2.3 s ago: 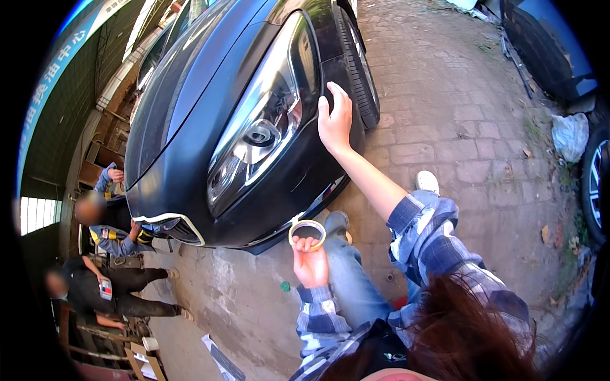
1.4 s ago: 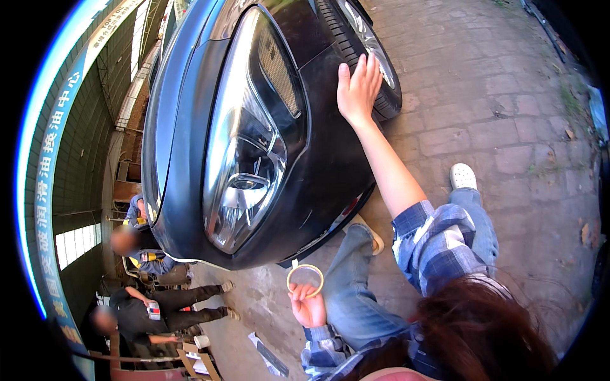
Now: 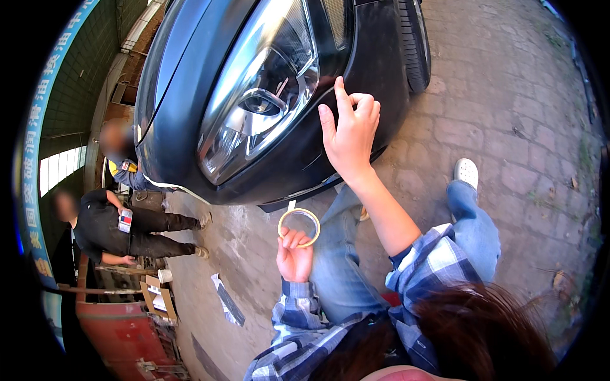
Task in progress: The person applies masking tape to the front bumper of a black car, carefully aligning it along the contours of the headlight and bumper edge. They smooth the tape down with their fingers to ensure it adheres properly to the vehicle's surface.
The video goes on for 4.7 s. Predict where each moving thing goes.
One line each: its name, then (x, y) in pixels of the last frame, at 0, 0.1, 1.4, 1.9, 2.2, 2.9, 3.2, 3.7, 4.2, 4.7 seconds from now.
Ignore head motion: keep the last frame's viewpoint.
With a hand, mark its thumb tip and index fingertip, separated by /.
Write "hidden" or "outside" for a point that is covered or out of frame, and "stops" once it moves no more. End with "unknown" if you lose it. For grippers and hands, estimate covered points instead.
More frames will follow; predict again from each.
roll of masking tape: (298, 228) (297, 228) (291, 228) (285, 231) stops
right hand: (322, 107)/(339, 79) (318, 108)/(336, 81) (305, 114)/(338, 82) (271, 182)/(277, 144) (287, 170)/(292, 169) (310, 147)/(302, 131) (304, 182)/(299, 175) (313, 165)/(323, 155) stops

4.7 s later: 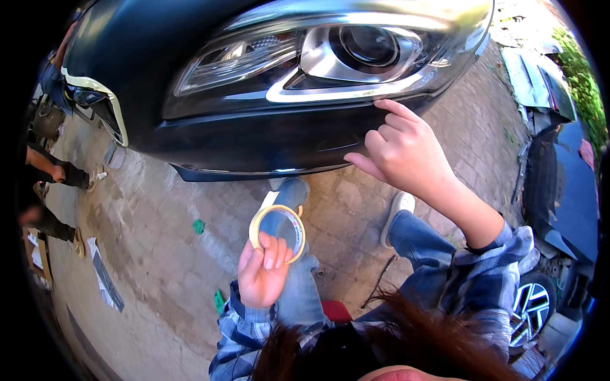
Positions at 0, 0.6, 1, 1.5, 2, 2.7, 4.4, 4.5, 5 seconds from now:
roll of masking tape: (277, 234) (271, 237) (264, 235) (266, 231) (270, 231) (345, 213) (469, 117) (474, 126) (486, 139)
left hand: (254, 250)/(266, 245) (255, 244)/(269, 238) (249, 243)/(258, 235) (247, 240)/(256, 231) (249, 237)/(257, 230) (352, 239)/(356, 225) (472, 119)/(459, 118) (478, 133)/(464, 128) (490, 155)/(478, 134)
right hand: (357, 156)/(387, 153) (303, 160)/(330, 155) (244, 158)/(268, 151) (262, 151)/(271, 143) (329, 68)/outside (439, 145)/(426, 144) (473, 71)/(468, 69) (477, 70)/(471, 67) (477, 63)/(471, 61)

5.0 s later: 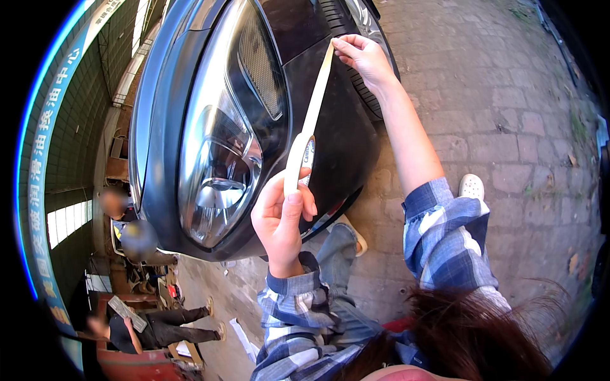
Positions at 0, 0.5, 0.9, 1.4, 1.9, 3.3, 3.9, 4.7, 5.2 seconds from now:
roll of masking tape: (300, 166) (243, 135) (276, 14) (239, 34) (236, 84) (232, 89) (237, 95) (232, 89) (233, 87)
left hand: (293, 188)/(298, 166) (241, 175)/(249, 136) (261, 26)/(279, 21) (211, 42)/(232, 33) (206, 104)/(222, 101) (199, 107)/(216, 105) (213, 117)/(225, 119) (199, 110)/(216, 109) (200, 109)/(217, 108)
right hand: (334, 39)/(333, 42) (308, 30)/(311, 6) (309, 8)/outside (359, 16)/(350, 18) (330, 24)/(327, 27) (329, 26)/(327, 31) (329, 28)/(328, 32) (335, 24)/(336, 31) (336, 23)/(333, 28)

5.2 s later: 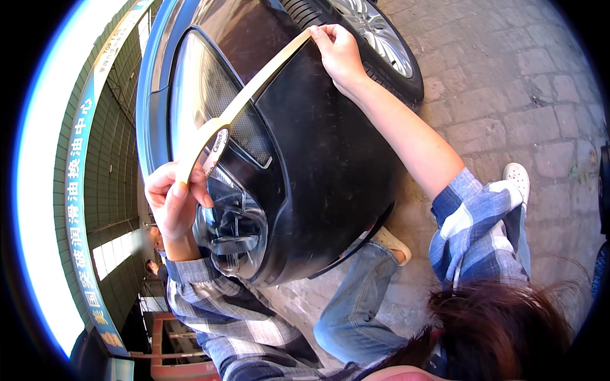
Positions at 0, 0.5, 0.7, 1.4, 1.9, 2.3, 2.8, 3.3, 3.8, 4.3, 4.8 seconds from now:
left hand: (177, 186)/(196, 175) (175, 186)/(194, 174) (174, 187)/(194, 176) (182, 193)/(200, 182) (183, 192)/(201, 181) (179, 192)/(195, 181) (181, 189)/(198, 183) (185, 190)/(203, 186) (190, 195)/(204, 191) (183, 190)/(200, 184) (181, 200)/(197, 195)
right hand: (310, 27)/(311, 33) (307, 30)/(307, 36) (305, 32)/(307, 38) (308, 31)/(309, 37) (305, 31)/(307, 38) (323, 39)/(322, 33) (311, 55)/(305, 45) (307, 58)/(299, 45) (300, 68)/(293, 50) (291, 81)/(285, 62) (291, 79)/(285, 62)

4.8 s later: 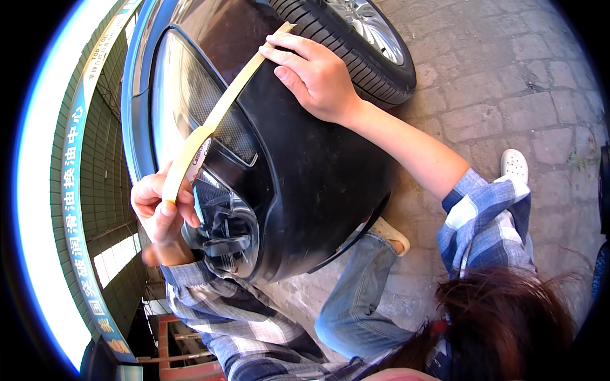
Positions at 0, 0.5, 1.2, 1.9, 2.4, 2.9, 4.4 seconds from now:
roll of masking tape: (188, 163) (184, 175) (202, 174) (198, 195) (201, 186) (202, 188) (197, 187)
left hand: (167, 204)/(184, 198) (162, 217)/(184, 213) (163, 174)/(180, 193) (160, 190)/(174, 210) (160, 180)/(175, 197) (164, 183)/(177, 210) (155, 185)/(171, 204)
right hand: (275, 70)/(268, 54) (274, 74)/(267, 55) (274, 78)/(269, 54) (261, 90)/(257, 59) (263, 95)/(259, 57) (259, 101)/(254, 61) (248, 126)/(238, 83)

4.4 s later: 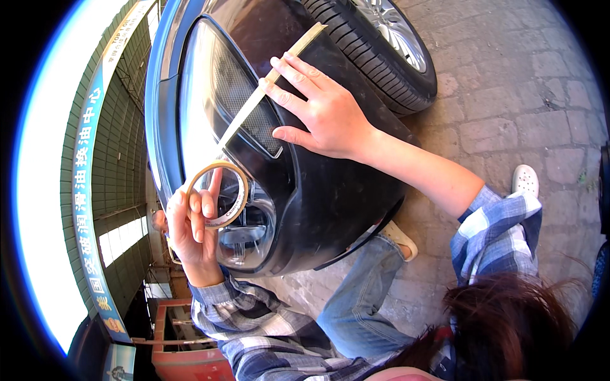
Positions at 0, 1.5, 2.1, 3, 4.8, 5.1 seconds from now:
left hand: (172, 190)/(189, 211) (168, 202)/(192, 214) (169, 198)/(192, 208) (167, 196)/(191, 204) (167, 193)/(192, 199) (168, 192)/(192, 197)
right hand: (275, 133)/(267, 87) (263, 85)/(267, 75) (254, 94)/(259, 83) (284, 106)/(289, 56) (257, 86)/(266, 78) (258, 96)/(267, 86)

